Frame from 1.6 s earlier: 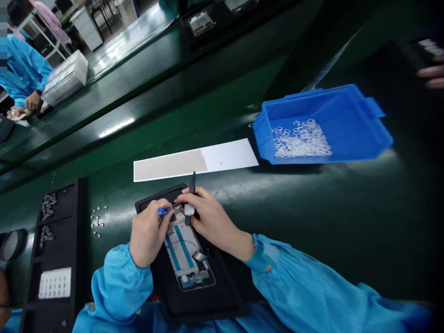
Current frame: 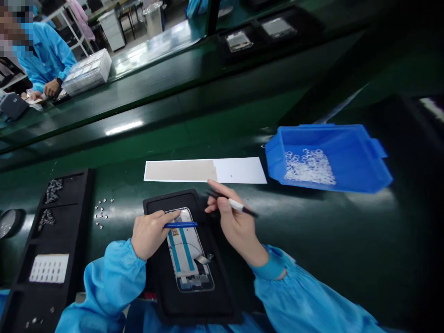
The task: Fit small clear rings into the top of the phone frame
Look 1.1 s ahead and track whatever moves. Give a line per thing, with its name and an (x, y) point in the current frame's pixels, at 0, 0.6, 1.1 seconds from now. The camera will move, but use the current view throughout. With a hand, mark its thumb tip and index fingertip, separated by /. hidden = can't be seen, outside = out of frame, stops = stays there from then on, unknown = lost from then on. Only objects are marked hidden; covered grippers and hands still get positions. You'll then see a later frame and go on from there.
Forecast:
blue plastic pry tool: (180, 225) (151, 217) (152, 218)
black tweezers with white band: (232, 203) (212, 209) (205, 212)
left hand: (165, 221)/(178, 212) (151, 216)/(164, 211) (152, 216)/(165, 212)
right hand: (214, 197)/(203, 185) (191, 209)/(194, 212) (187, 211)/(191, 216)

